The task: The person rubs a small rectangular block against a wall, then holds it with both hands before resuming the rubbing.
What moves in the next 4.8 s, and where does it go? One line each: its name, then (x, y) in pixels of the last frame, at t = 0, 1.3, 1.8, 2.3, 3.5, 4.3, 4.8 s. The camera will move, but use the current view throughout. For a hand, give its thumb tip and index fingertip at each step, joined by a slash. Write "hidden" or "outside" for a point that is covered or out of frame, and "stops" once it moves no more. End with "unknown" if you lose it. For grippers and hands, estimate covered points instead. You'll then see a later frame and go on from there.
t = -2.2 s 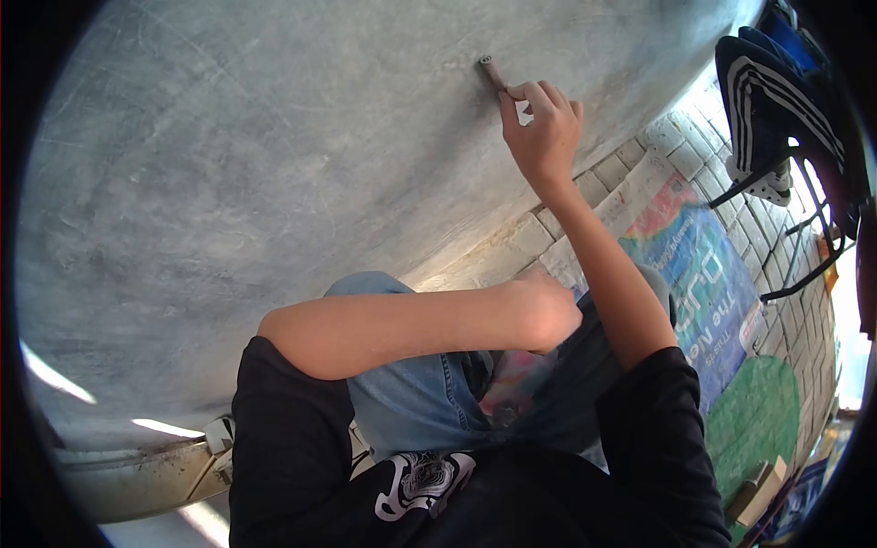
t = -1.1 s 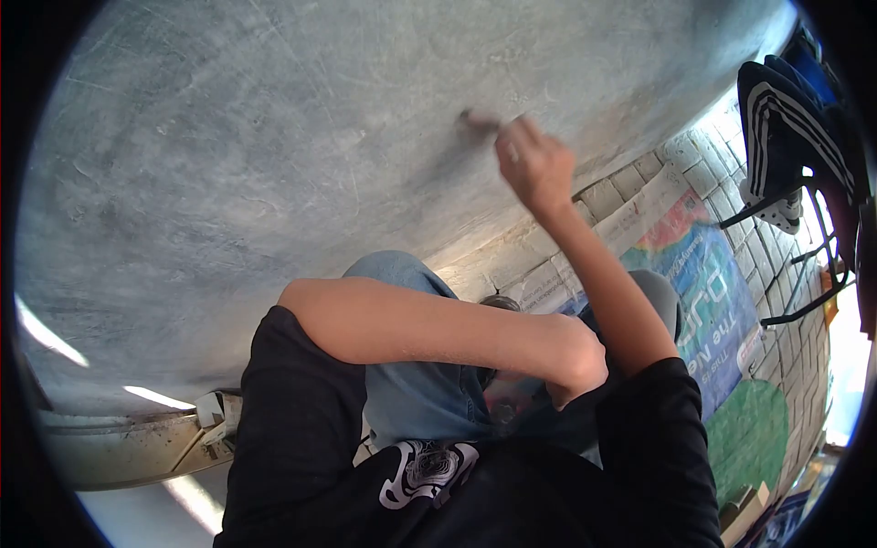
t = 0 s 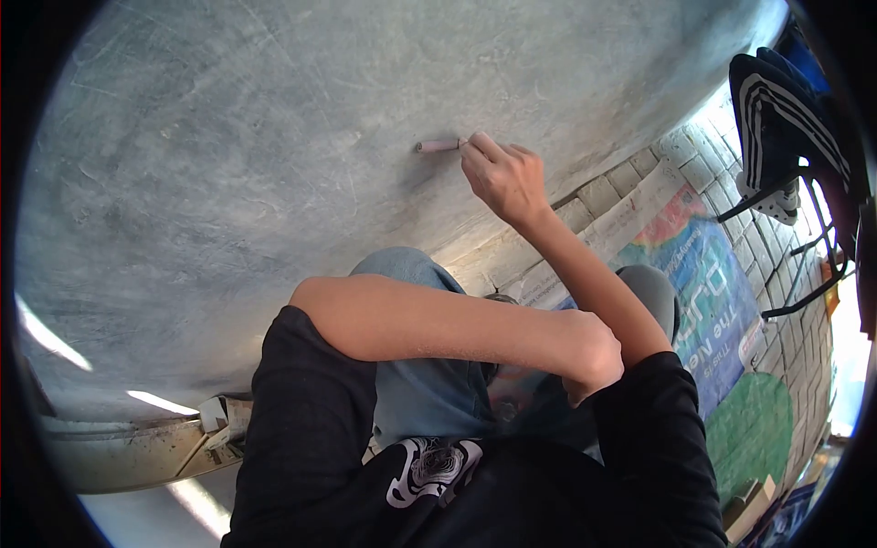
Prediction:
small brown rectangular block: (447, 144) (473, 119) (474, 122) (500, 99) (532, 87) (556, 90) (568, 104)
left hand: (569, 397)/(561, 380) (534, 390)/(536, 369) (538, 390)/(542, 372) (536, 386)/(542, 369) (553, 381)/(555, 362) (559, 381)/(559, 358) (564, 380)/(568, 353)
right hand: (473, 151)/(475, 153) (514, 126)/(498, 115) (506, 122)/(495, 116) (526, 109)/(513, 96) (558, 99)/(550, 89) (560, 98)/(562, 103) (568, 102)/(568, 109)

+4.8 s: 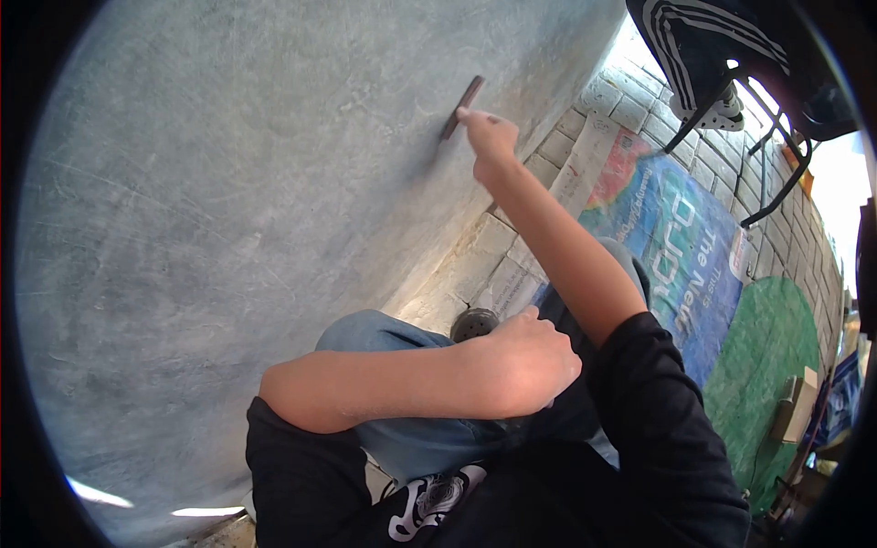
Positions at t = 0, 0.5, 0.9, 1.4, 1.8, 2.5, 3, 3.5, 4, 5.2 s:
small brown rectangular block: (462, 107) (480, 94) (472, 85) (471, 93) (483, 86) (493, 82) (491, 86) (492, 87) (490, 93) (489, 75)
left hand: (540, 400)/(536, 371) (546, 400)/(539, 372) (542, 394)/(537, 368) (539, 378)/(543, 371) (536, 377)/(539, 372) (546, 377)/(542, 369) (547, 373)/(545, 362) (548, 378)/(541, 364) (553, 400)/(541, 385) (554, 395)/(543, 382)
right hand: (460, 105)/(464, 112) (471, 89)/(476, 102) (472, 87)/(472, 92) (461, 89)/(472, 100) (480, 85)/(488, 103) (490, 77)/(493, 90) (488, 83)/(493, 96) (490, 82)/(492, 94) (486, 93)/(491, 108) (488, 76)/(485, 84)

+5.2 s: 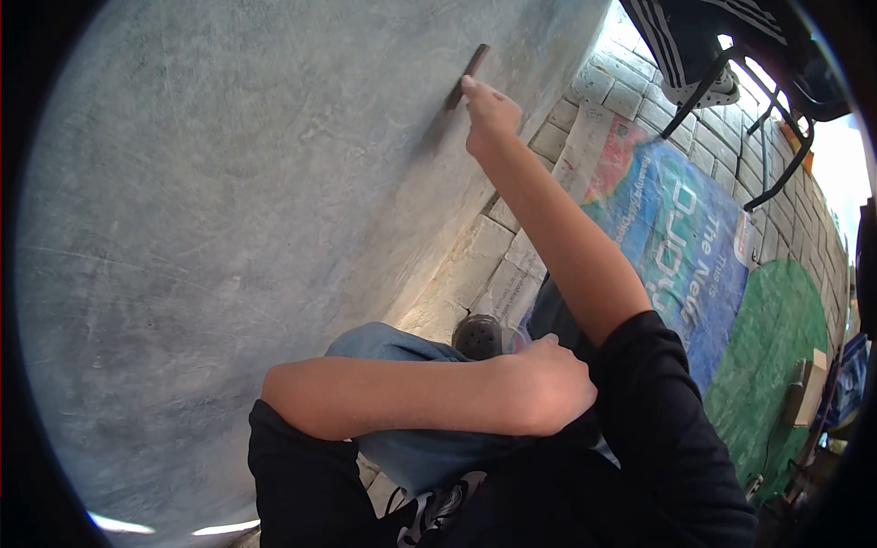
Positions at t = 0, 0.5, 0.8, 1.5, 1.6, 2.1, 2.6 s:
small brown rectangular block: (467, 77) (454, 80) (440, 81) (472, 79) (472, 77) (457, 128) (439, 101)
left hand: (550, 422)/(539, 409) (550, 425)/(540, 409) (550, 421)/(539, 407) (543, 419)/(536, 403) (540, 414)/(531, 396) (531, 417)/(525, 400) (540, 390)/(528, 380)
right hand: (466, 79)/(464, 87) (452, 86)/(446, 94) (450, 78)/(449, 88) (469, 84)/(470, 93) (469, 80)/(472, 87) (453, 125)/(455, 138) (443, 116)/(447, 125)

